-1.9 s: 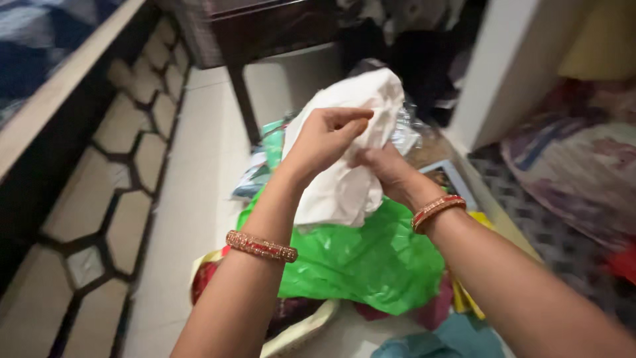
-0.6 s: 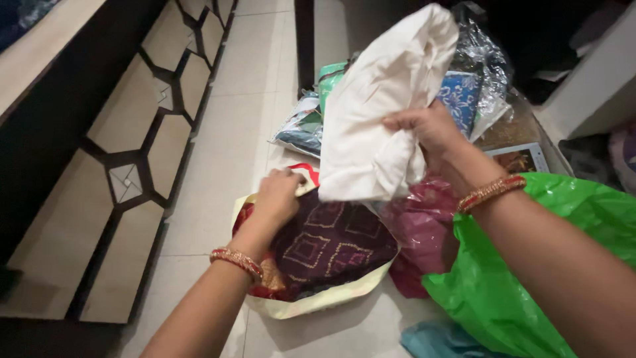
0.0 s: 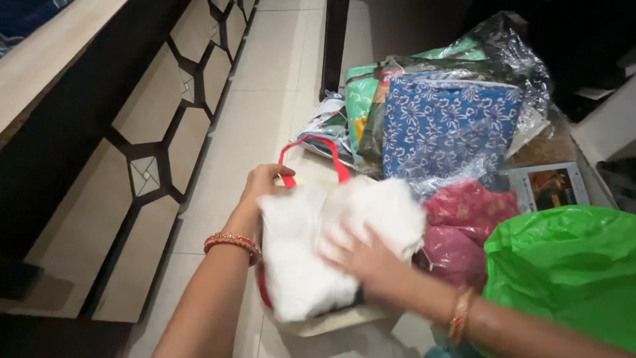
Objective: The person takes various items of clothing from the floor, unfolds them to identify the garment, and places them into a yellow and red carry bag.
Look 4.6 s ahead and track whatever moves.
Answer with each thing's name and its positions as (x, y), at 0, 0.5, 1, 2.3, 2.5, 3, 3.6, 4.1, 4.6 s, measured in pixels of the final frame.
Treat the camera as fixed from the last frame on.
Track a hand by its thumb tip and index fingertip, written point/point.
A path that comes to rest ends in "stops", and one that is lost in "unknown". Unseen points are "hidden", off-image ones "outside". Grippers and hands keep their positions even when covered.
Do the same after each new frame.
folded white cloth: (333, 239) (329, 235) (338, 222) (447, 173) (442, 184) (449, 195) (602, 178) outside (521, 190)
maroon diamond-patterned cloth: (345, 270) (345, 270) (345, 270) (350, 244) (341, 245) (333, 244) (424, 103) (457, 173) (463, 178)
left hand: (291, 191)/(286, 180) (260, 193)/(268, 173) (251, 189)/(244, 177) (337, 270)/(341, 235) (347, 313)/(364, 237) (326, 254)/(335, 226) (397, 111)/(394, 99) (456, 228)/(482, 186) (350, 221)/(341, 222)
right hand: (360, 273)/(317, 244) (325, 310)/(306, 240) (333, 237)/(322, 220) (494, 166)/(441, 146) (477, 177)/(431, 161) (480, 190)/(446, 171) outside/(629, 137) outside (570, 181)/(512, 154)

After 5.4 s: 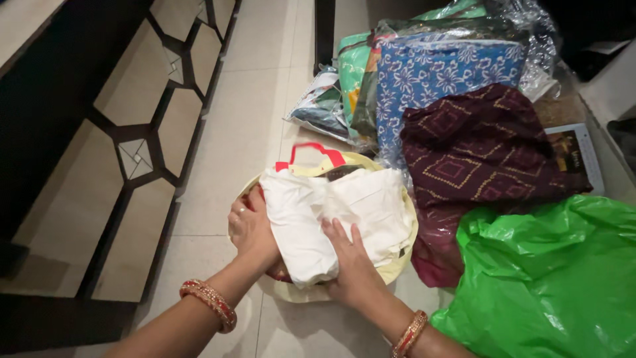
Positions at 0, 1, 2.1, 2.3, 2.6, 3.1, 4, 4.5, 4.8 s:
folded white cloth: (333, 219) (351, 218) (355, 214) stops
red and gold cloth bundle: (268, 264) (269, 190) (292, 217) (283, 223) (276, 241) (256, 240) (274, 232) (293, 215) (298, 237)
pale yellow carry bag with red handles: (323, 229) (323, 229) (334, 227) (330, 227) (329, 226) (321, 230) (323, 225) (337, 226) (356, 222)
left hand: (289, 216)/(250, 186) (263, 179)/(236, 150) (261, 198)/(251, 193) (250, 189)/(249, 196) (261, 203)/(262, 202) (243, 255)/(197, 211) (281, 297)/(223, 261) (298, 270)/(273, 237) (382, 219)/(368, 191)
right hand: (328, 286)/(322, 220) (323, 276)/(298, 228) (305, 194)/(310, 179) (286, 201)/(308, 180) (272, 219)/(287, 205) (255, 236)/(294, 178) (281, 281)/(259, 211) (284, 265)/(272, 215) (387, 217)/(388, 200)

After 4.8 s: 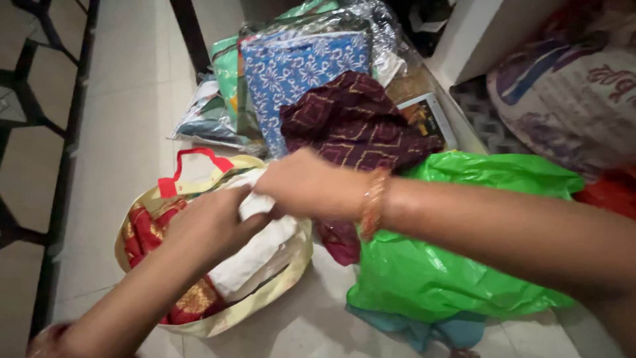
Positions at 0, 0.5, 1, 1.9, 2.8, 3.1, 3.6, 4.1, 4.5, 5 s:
maroon diamond-patterned cloth: (353, 124) (346, 133) (347, 127) (243, 226) (247, 229) (255, 238) (254, 230) (242, 218) (236, 218) (243, 222)
pale yellow carry bag with red handles: (214, 249) (214, 249) (214, 249) (214, 249) (236, 246) (234, 252) (230, 256) (222, 242) (220, 244) (215, 238)
left hand: (267, 221)/(253, 195) (322, 129)/(284, 136) (308, 119)/(292, 134) (205, 209)/(161, 172) (227, 164)/(223, 161) (247, 203)/(232, 168) (251, 257)/(228, 191) (290, 252)/(297, 201) (281, 235)/(282, 186) (265, 252)/(272, 193)
right hand: (276, 216)/(274, 199) (375, 103)/(405, 91) (355, 104)/(355, 101) (272, 199)/(278, 155) (243, 242)/(226, 190) (247, 232)/(243, 182) (318, 239)/(311, 213) (325, 250)/(321, 247) (306, 304)/(294, 283) (293, 291)/(293, 281)

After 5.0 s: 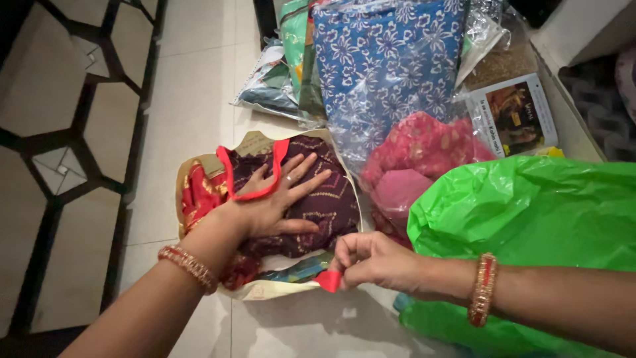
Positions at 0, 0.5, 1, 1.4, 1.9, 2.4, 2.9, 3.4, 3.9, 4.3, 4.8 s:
green plastic bag: (527, 244) (527, 244) (527, 244) (584, 235) (548, 78) (509, 85) (600, 19) (544, 38) stops
maroon diamond-patterned cloth: (298, 204) (304, 202) (338, 182) stops
pale yellow carry bag with red handles: (268, 217) (273, 218) (437, 173) (437, 173) (437, 173) (437, 173) (437, 173) (437, 173) (437, 173) (437, 173) (245, 254)
yellow floral cloth: (552, 152) (552, 152) (552, 152) (552, 152) (552, 152) (552, 152) (598, 212) (629, 202) (477, 160) (361, 220) (360, 150)
left hand: (315, 236)/(329, 174) (323, 247)/(332, 177) (316, 212)/(331, 172) (553, 197)/(520, 181) (518, 177)/(495, 118) (464, 127)/(450, 94) (592, 124)/(561, 80) (518, 69)/(500, 61) (324, 134)/(418, 157) (316, 220)/(331, 180) (243, 192)/(253, 168)
right hand: (341, 283)/(342, 272) (333, 292)/(329, 277) (397, 183)/(385, 143) (521, 148)/(509, 127) outside/(630, 46) (521, 248)/(550, 191) (534, 227)/(545, 198) outside/(578, 185) (542, 168)/(484, 137) (399, 199)/(391, 166) (399, 156)/(383, 136)

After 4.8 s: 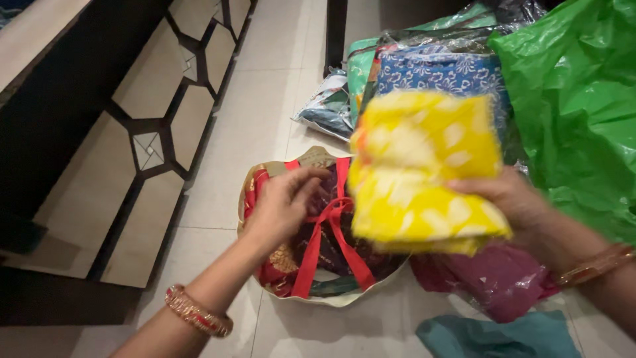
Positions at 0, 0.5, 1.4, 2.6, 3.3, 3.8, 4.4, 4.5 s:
pale yellow carry bag with red handles: (323, 234) (315, 232) (327, 221) (329, 230) (337, 212) (318, 239) stops
yellow floral cloth: (425, 174) (378, 154) (321, 210) (318, 233) stops
left hand: (320, 190)/(331, 173) (285, 108)/(287, 114) (336, 179)/(342, 176) (351, 277)/(353, 242) (368, 90)/(374, 110) (287, 209)/(291, 217) (298, 215)/(301, 212) (304, 217)/(299, 202)
right hand: (454, 186)/(439, 170) (416, 158)/(389, 144) (372, 226)/(339, 205) (342, 204)/(345, 206) (294, 206)/(298, 208) (303, 199)/(308, 188) (307, 190)/(317, 195) (310, 196)/(319, 196)

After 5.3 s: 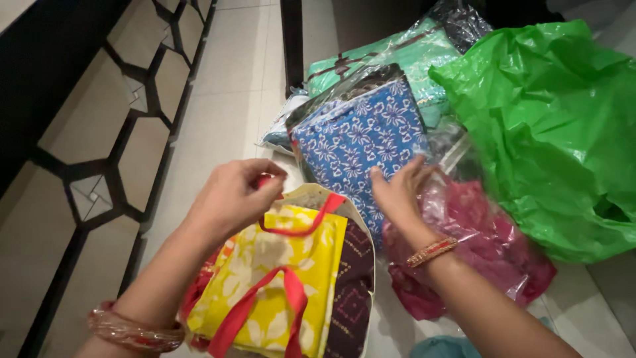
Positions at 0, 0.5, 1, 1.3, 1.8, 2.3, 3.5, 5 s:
blue floral cloth: (360, 149) (356, 154) (340, 146) (348, 92) (447, 204) (432, 210) (446, 199) (407, 190)
left hand: (279, 187)/(281, 185) (337, 162)/(326, 152) (328, 170)/(311, 142) (319, 142)/(310, 118) (388, 238)/(411, 231) (390, 190)/(383, 189) (351, 186)/(349, 169) (244, 181)/(286, 172)
right hand: (371, 169)/(420, 152) (385, 152)/(417, 118) (373, 153)/(390, 125) (386, 130)/(403, 94) (492, 229)/(473, 224) (403, 219)/(449, 181) (535, 185)/(533, 174) (335, 254)/(329, 228)

